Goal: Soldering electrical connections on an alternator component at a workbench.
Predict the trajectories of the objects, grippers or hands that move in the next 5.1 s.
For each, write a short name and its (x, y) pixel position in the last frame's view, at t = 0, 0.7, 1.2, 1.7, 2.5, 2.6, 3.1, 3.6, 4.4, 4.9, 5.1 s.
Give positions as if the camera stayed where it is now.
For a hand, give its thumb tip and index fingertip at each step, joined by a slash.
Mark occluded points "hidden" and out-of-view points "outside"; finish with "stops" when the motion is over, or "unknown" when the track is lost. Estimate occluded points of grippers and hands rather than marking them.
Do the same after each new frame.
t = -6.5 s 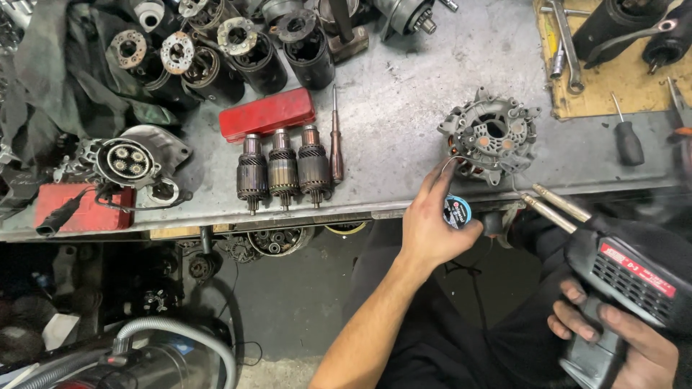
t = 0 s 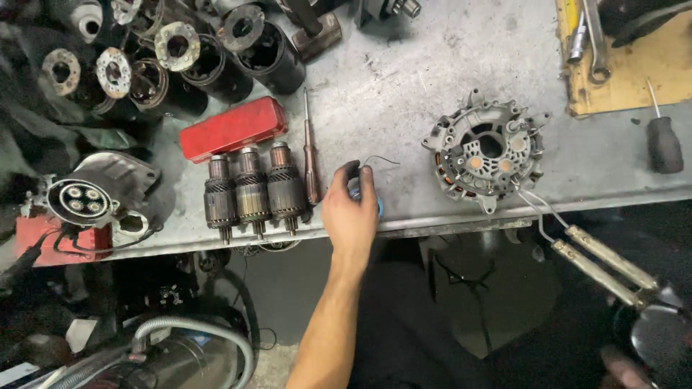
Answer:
blue spool of solder wire: (365, 199) (338, 196) (338, 196) (356, 223) (390, 274) (401, 287) (396, 305) (379, 283) (347, 240) stops
round alternator housing with rectifier: (487, 151) (477, 159) (502, 188) (504, 213) (504, 213) (504, 213) (504, 213) (504, 213) (516, 192) (529, 262) (529, 262)
left hand: (368, 171)/(357, 165) (503, 217)/(410, 154) (444, 210)/(462, 122) (371, 207)/(363, 175) (366, 230)/(382, 210) (366, 232)/(395, 229) (371, 242)/(383, 253) (369, 203)/(367, 185) (459, 157)/(462, 143) (465, 315)/(467, 295) (404, 236)/(392, 215)

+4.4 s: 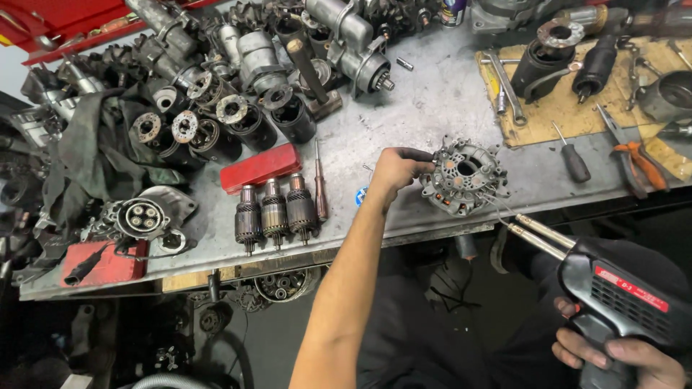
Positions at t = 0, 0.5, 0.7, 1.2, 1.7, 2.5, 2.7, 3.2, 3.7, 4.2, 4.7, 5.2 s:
black soldering gun: (619, 299) (629, 304) (631, 306) (624, 303) (620, 300) (621, 297) (621, 299) (613, 300) (607, 304) (589, 289) (591, 289) (595, 288)
blue spool of solder wire: (362, 198) (362, 198) (362, 198) (372, 218) (416, 265) (439, 266) (433, 259) (425, 270) (422, 266) (429, 253) stops
left hand: (427, 168)/(429, 161) (443, 254)/(442, 239) (396, 214)/(387, 199) (365, 210)/(369, 193) (392, 242)/(406, 218) (420, 262)/(433, 236) (410, 252)/(425, 231) (410, 244)/(416, 222) (404, 237)/(413, 236) (415, 228)/(426, 226) (423, 231)/(432, 227) (425, 230)/(434, 225)
right hand: (617, 350)/(574, 275) (623, 359)/(587, 280) (625, 358)/(585, 291) (621, 358)/(584, 280) (621, 350)/(574, 282) (624, 347)/(574, 282) (620, 345)/(575, 286) (612, 348)/(571, 284) (594, 346)/(565, 309) (572, 332)/(549, 277) (578, 338)/(558, 283) (582, 335)/(561, 279)

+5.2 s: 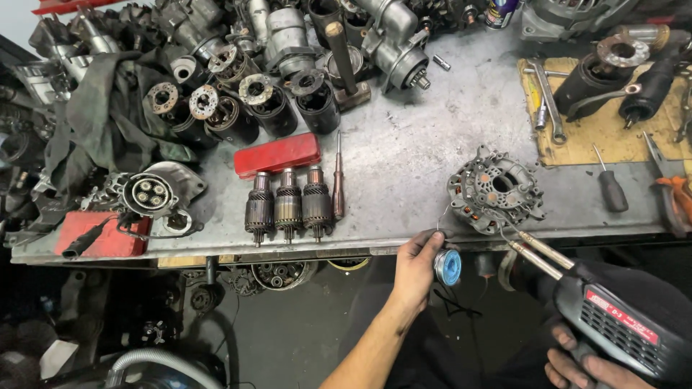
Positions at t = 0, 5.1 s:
black soldering gun: (611, 322) (615, 297)
blue spool of solder wire: (447, 266) (462, 252)
left hand: (438, 237)/(448, 232) (452, 225)/(461, 219)
right hand: (590, 368)/(575, 307) outside

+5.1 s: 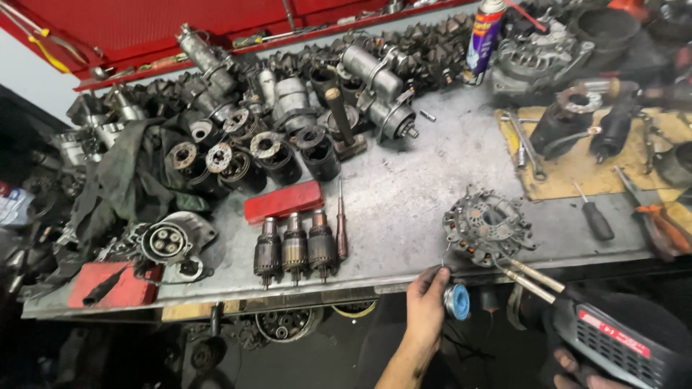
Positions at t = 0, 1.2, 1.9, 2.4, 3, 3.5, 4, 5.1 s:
blue spool of solder wire: (456, 301) (455, 304) (455, 302) (455, 304) (456, 305) (456, 304) (456, 305) (442, 298)
left hand: (444, 274)/(452, 269) (442, 277)/(449, 272) (441, 276)/(448, 269) (441, 277)/(449, 271) (443, 279)/(450, 274) (444, 278)/(453, 273) (444, 279)/(453, 273) (422, 279)/(446, 272)
right hand: outside/(668, 308) outside/(564, 348) (598, 383)/(564, 348) (591, 388)/(567, 329) outside/(566, 334) outside/(567, 332) outside/(567, 356) outside/(563, 337)

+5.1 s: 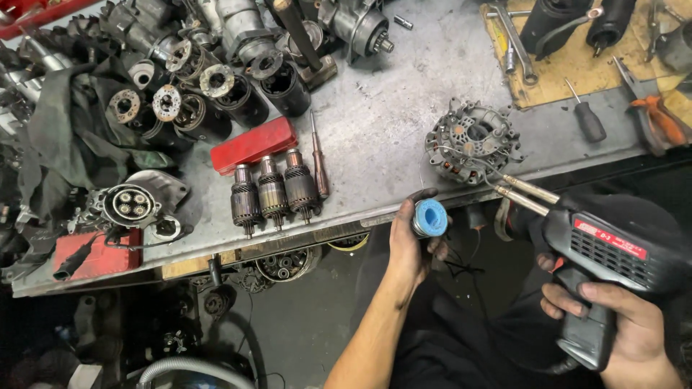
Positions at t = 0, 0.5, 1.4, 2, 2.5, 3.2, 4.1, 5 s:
black soldering gun: (598, 247) (592, 245) (584, 245) (584, 245) (583, 243) (588, 243) (592, 247) (592, 240)
blue spool of solder wire: (429, 218) (434, 225) (439, 226) stops
left hand: (407, 201)/(433, 190) (417, 210)/(432, 198) (429, 214)/(436, 200) stops
right hand: (590, 294)/(556, 243) (583, 293)/(556, 235) (575, 289)/(544, 244) (576, 291)/(544, 243) (575, 289)/(545, 244) (580, 288)/(547, 244) (578, 289)/(550, 249) (584, 289)/(555, 231)

